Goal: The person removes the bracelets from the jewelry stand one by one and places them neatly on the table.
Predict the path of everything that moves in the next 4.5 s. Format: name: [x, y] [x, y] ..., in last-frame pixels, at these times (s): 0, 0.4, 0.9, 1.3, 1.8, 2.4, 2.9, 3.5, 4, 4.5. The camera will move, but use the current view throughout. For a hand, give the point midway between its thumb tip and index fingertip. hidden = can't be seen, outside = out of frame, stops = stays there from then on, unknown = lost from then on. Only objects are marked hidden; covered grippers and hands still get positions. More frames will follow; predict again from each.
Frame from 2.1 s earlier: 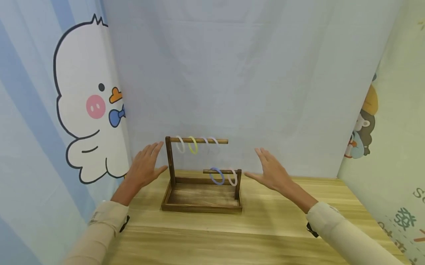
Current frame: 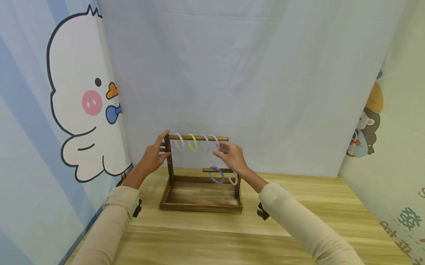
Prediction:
pale lavender bracelet: [213, 144] [212, 143] [214, 144] [216, 144] [220, 144] [224, 144] [230, 145] [234, 147] [232, 151] [225, 153]
right hand: [213, 147] [211, 145] [213, 145] [215, 144] [220, 144] [225, 143] [231, 143] [235, 145] [233, 149] [228, 150]

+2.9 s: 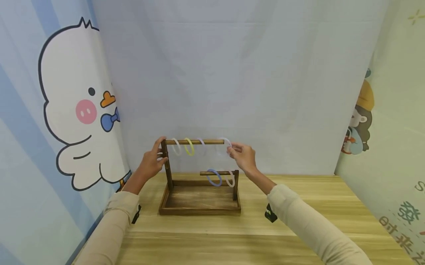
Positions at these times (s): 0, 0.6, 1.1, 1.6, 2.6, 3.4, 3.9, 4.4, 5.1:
pale lavender bracelet: [224, 147] [228, 149] [227, 153] [220, 155] [195, 173] [182, 191] [175, 205] [172, 215] [170, 219]
right hand: [225, 145] [229, 147] [228, 151] [222, 152] [201, 167] [188, 183] [181, 196] [178, 205] [176, 209]

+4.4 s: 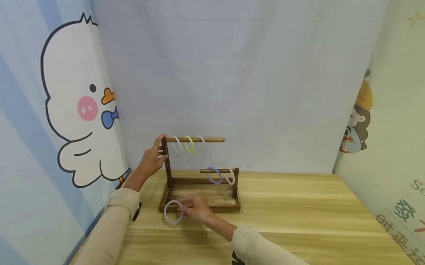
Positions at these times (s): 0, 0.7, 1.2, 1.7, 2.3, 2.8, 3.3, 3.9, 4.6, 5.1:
pale lavender bracelet: [173, 212] [171, 216] [168, 220] [166, 221] stops
right hand: [179, 202] [177, 206] [175, 210] [175, 214] [176, 214] [177, 214] [182, 210] [184, 203] [187, 190] [189, 180]

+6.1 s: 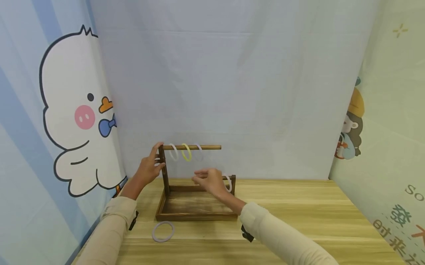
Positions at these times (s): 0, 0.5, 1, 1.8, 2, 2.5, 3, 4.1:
pale lavender bracelet: [199, 152] [199, 152] [199, 152] [199, 152] [198, 152] [198, 152] [200, 152] [210, 153]
right hand: [192, 173] [196, 165] [198, 164] [197, 156] [196, 154] [196, 153] [198, 152] [208, 153]

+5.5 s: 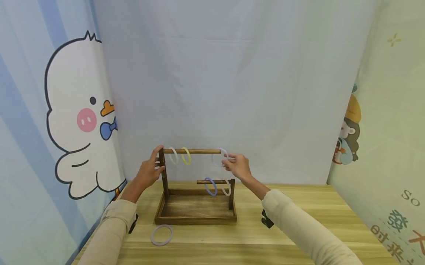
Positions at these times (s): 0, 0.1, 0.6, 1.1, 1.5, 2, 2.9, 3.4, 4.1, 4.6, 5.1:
pale lavender bracelet: [220, 158] [220, 157] [224, 162] [218, 166] [213, 167] [204, 174] [190, 189] [186, 201] [187, 213] [186, 222] [185, 228]
right hand: [220, 157] [221, 157] [223, 161] [218, 164] [213, 165] [205, 172] [193, 186] [190, 196] [190, 206] [190, 216] [189, 222]

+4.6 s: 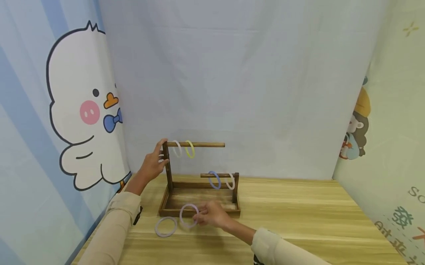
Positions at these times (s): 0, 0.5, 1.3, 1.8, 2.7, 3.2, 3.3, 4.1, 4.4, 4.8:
pale lavender bracelet: [189, 216] [189, 221] [187, 226] stops
right hand: [193, 210] [192, 216] [192, 218] [192, 219] [194, 215] [194, 207] [194, 204] [194, 183] [195, 178] [194, 172]

